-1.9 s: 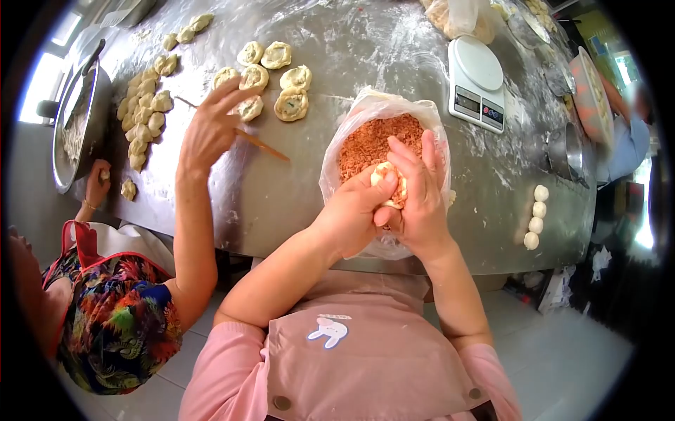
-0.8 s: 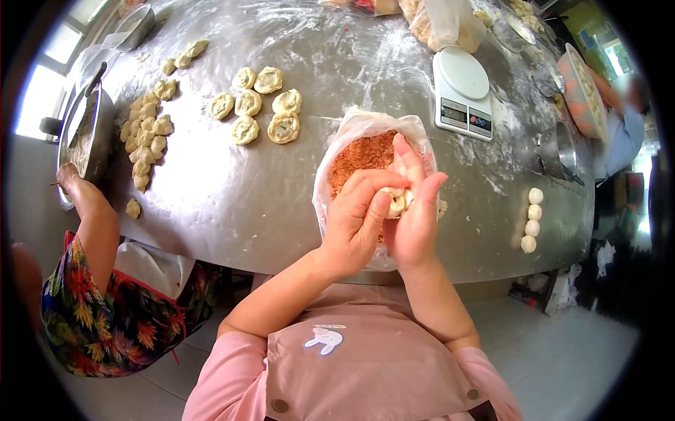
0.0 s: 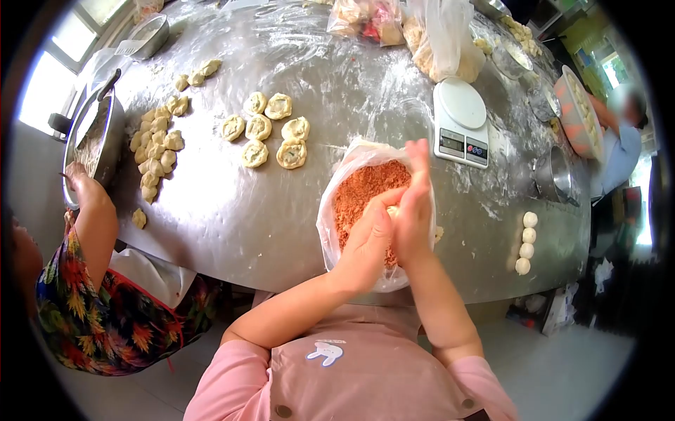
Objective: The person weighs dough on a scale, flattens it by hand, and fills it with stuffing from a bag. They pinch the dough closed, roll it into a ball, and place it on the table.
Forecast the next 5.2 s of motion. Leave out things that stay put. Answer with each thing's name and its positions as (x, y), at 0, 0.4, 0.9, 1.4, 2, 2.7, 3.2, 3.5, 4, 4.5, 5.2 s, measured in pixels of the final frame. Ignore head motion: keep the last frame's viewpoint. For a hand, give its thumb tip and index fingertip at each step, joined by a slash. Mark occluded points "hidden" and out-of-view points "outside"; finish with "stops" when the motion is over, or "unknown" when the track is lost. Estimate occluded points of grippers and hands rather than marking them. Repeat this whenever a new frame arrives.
filled dough ball: (393, 214) (356, 205) (364, 215) (361, 224) (453, 215) (534, 204) stops
small steel bowl: (554, 174) (554, 174) (554, 174) (554, 174) (554, 174) (554, 174) (560, 167) (564, 156) (567, 141) stops
left hand: (383, 210)/(400, 192) (340, 175)/(367, 200) (355, 202)/(380, 192) (361, 204)/(385, 197) (419, 219)/(423, 187) (408, 210)/(409, 201) (354, 196)/(356, 189) (337, 189)/(338, 183) (362, 176)/(358, 172) (353, 179)/(350, 173) (253, 184)/(230, 177)
right hand: (437, 180)/(424, 146) (377, 224)/(387, 180) (394, 209)/(364, 206) (391, 207)/(355, 221) (473, 203)/(445, 209) (529, 194)/(533, 200) (557, 174)/(548, 179) (562, 159)/(556, 163) (567, 147)/(563, 152) (549, 140)/(547, 138) (392, 235)/(398, 211)

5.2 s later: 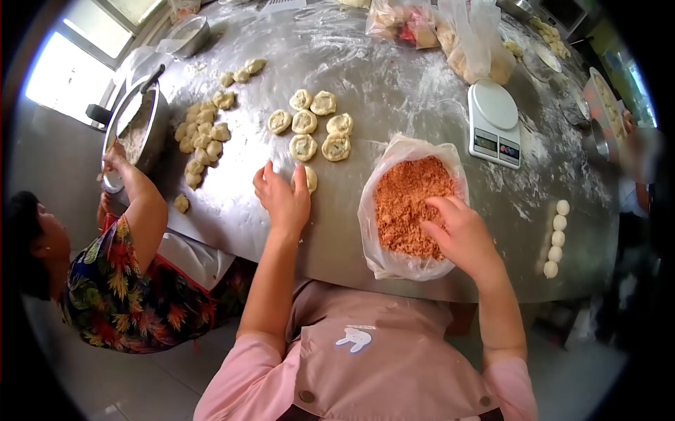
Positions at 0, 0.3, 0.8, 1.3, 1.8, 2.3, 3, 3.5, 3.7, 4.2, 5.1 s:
filled dough ball: (305, 180) (320, 193) (395, 211) (406, 201) (401, 197) (410, 206) (436, 195) (427, 212) (431, 211) (427, 225) (420, 247)
left hand: (299, 173)/(277, 166) (326, 194)/(315, 181) (401, 204)/(408, 199) (404, 183)/(418, 182) (398, 179)/(411, 179) (421, 204)/(429, 193) (429, 196)/(436, 174) (405, 207)/(411, 163) (440, 232)/(422, 176) (429, 265)/(448, 217) (434, 254)/(429, 248)
right hand: (428, 224)/(434, 202) (388, 223)/(396, 194) (426, 208)/(426, 197) (421, 205)/(420, 186) (422, 206)/(429, 182) (403, 218)/(416, 188) (465, 177)/(442, 164) (435, 185)/(425, 187) (417, 198)/(444, 165) (409, 200)/(422, 160) (483, 213)/(486, 211)

